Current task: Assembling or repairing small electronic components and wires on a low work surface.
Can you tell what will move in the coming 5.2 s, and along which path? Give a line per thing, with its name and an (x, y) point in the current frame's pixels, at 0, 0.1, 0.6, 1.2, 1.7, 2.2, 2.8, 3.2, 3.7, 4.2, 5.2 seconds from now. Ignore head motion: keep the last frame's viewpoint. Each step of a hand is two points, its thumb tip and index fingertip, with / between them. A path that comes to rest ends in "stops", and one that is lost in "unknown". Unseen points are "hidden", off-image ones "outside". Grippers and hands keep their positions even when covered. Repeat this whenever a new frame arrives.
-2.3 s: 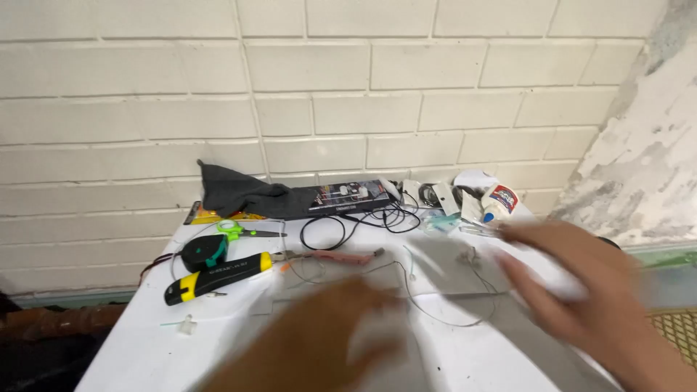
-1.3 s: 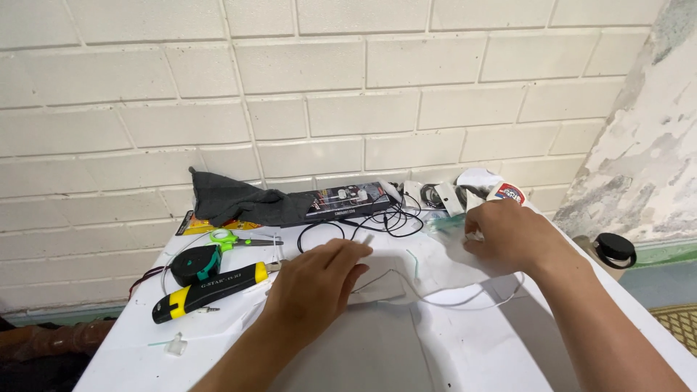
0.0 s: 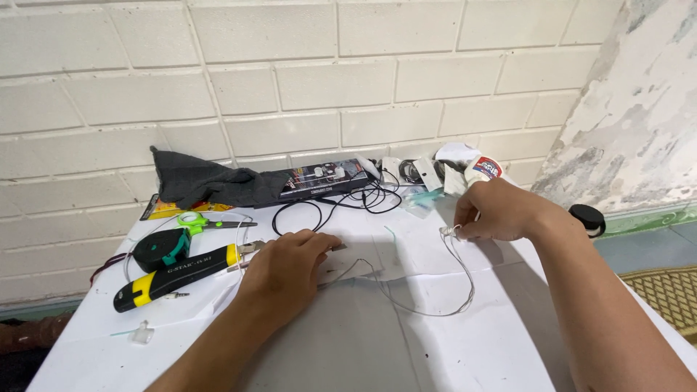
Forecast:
white wired earphones: (408, 305) (409, 306) (407, 307) (408, 307) (412, 313) (411, 315) (417, 311) (421, 307) (421, 296) (426, 281) (436, 288)
left hand: (321, 256)/(335, 246) (323, 256)/(337, 246) (325, 259)/(339, 249) (324, 255)/(338, 248) (326, 253)/(339, 251) (325, 257)/(338, 252) (326, 255)/(338, 251) (325, 257)/(338, 252) (326, 257)/(336, 253) (324, 259)/(335, 253) (452, 234)/(455, 236)
right hand: (466, 236)/(463, 231) (469, 234)/(467, 233) (469, 236)/(462, 230) (463, 245)/(464, 232) (462, 251)/(459, 238) (466, 242)/(465, 235) (471, 235)/(461, 231) (466, 242)/(463, 232) (472, 240)/(469, 229) (476, 222)/(467, 213) (469, 248)/(473, 236)

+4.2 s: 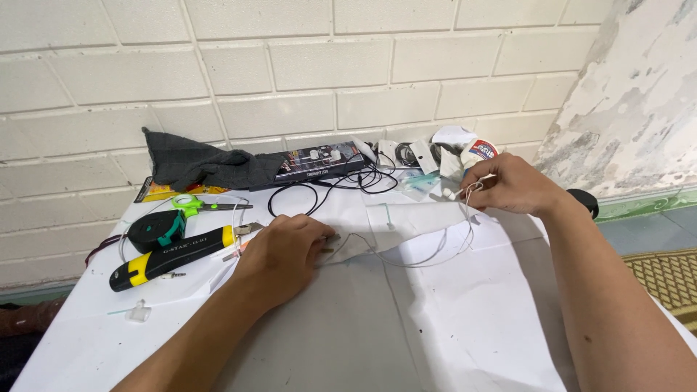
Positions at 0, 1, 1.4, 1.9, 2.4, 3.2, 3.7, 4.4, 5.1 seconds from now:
white wired earphones: (420, 264) (434, 270) (435, 273) (434, 273) (432, 272) (434, 279) (438, 280) (432, 277) (415, 268)
left hand: (319, 241)/(331, 235) (447, 217)/(450, 220) (447, 210)/(442, 207) (451, 209)/(442, 206) (441, 214)/(444, 215) (453, 220)/(446, 221) (455, 221)/(453, 218) (471, 200)/(467, 198) (393, 266)/(380, 242)
right hand: (471, 204)/(462, 195) (464, 230)/(467, 219) (460, 232)/(465, 217) (461, 234)/(464, 216) (462, 232)/(466, 218) (461, 232)/(470, 216) (464, 232)/(473, 216) (461, 234)/(470, 217) (406, 269)/(401, 238)

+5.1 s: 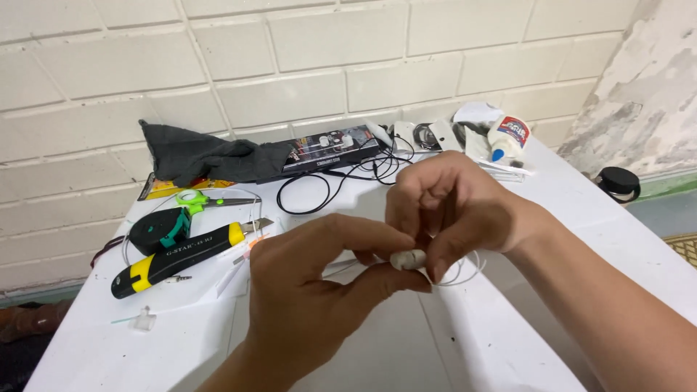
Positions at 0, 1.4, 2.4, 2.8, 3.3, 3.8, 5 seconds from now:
white wired earphones: (446, 281) (380, 297) (440, 288) (404, 282) stops
white plastic pouch: (475, 142) (475, 142) (475, 142) (475, 142) (476, 132) (444, 126) (353, 187)
small white silicone ear tip: (399, 260) (373, 229) hidden hidden hidden hidden (356, 309)
left hand: (417, 275)/(402, 246) (368, 235)/(347, 223) (349, 227)/(341, 218) (339, 216)/(336, 212) (340, 209)/(334, 224) (328, 220)/(351, 208) (331, 210)/(321, 201)
right hand: (432, 276)/(425, 240) (391, 235)/(392, 218) (378, 241)/(367, 237) (460, 159)/(472, 144) (488, 140)/(488, 139) (493, 101)/(482, 104) (403, 187)/(395, 187)

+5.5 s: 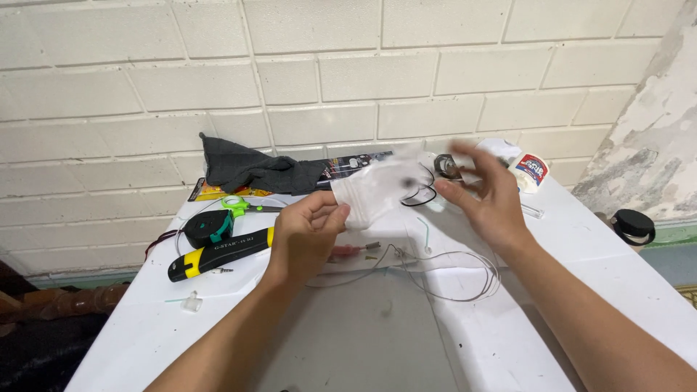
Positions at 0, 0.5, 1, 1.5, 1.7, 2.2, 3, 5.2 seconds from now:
white plastic pouch: (379, 189) (381, 224) (377, 228) (374, 211) (372, 210) (370, 226) (397, 193) (417, 199)
left hand: (352, 210)/(358, 200) (370, 227)/(360, 232) (373, 227)/(359, 235) (363, 220)/(339, 216) (356, 216)/(335, 218) (355, 216)/(342, 223) (336, 218)/(373, 195) unknown
right hand: (430, 183)/(452, 146) (364, 232)/(365, 178) (367, 226)/(363, 189) (368, 219)/(355, 198) (365, 217)/(356, 209) (373, 201)/(368, 206) (529, 132)/(545, 109) (411, 225)/(422, 171)

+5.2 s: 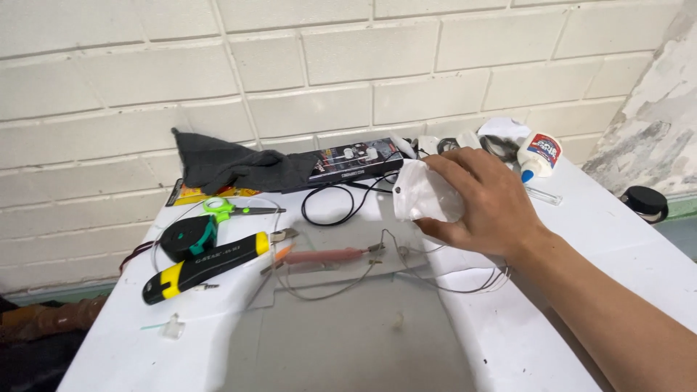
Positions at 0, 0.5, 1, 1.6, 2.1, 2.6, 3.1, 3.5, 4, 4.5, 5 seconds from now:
white plastic pouch: (425, 193) (422, 193) (422, 177) (421, 184) (419, 181) (412, 177) (410, 176) (410, 177) (396, 198) (396, 185) (393, 191)
right hand: (418, 220)/(427, 160) (416, 216)/(424, 157) (416, 209)/(429, 143) (406, 208)/(413, 149) (408, 202)/(414, 148) (403, 200)/(403, 144) (403, 197)/(405, 146) (403, 200)/(408, 146) (385, 223)/(369, 179) (399, 205)/(428, 118) (415, 189)/(418, 143)

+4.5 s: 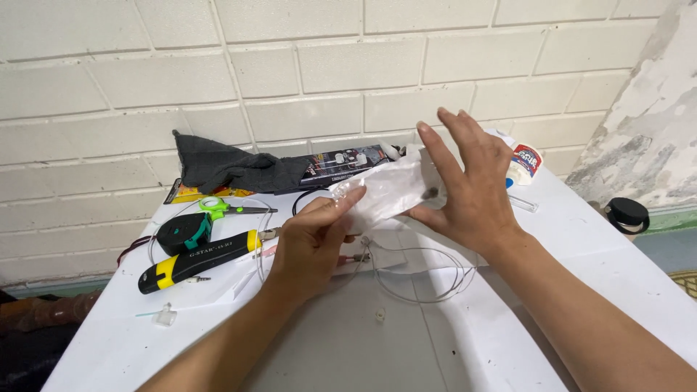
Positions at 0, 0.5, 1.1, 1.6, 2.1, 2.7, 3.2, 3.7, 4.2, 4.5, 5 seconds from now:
white plastic pouch: (387, 188) (383, 194) (368, 170) (367, 176) (380, 173) (409, 198) (408, 189) (401, 201) (399, 204) (397, 206) (435, 185)
left hand: (346, 215)/(358, 191) (338, 212)/(363, 214) (329, 217)/(344, 208) (337, 222)/(355, 199) (359, 233)/(387, 219) (373, 239)/(382, 235) (374, 230)/(393, 209) (376, 249)/(380, 240) (378, 249)/(384, 236) (372, 247)/(375, 237) (376, 246)/(378, 243)
right hand: (389, 207)/(417, 127) (405, 193)/(408, 150) (426, 170)/(410, 175) (431, 158)/(422, 171) (422, 168)/(415, 165) (405, 179)/(420, 162) (408, 165)/(417, 169) (409, 167)/(420, 173) (414, 163)/(420, 172) (413, 167)/(422, 172) (468, 144)/(476, 154)

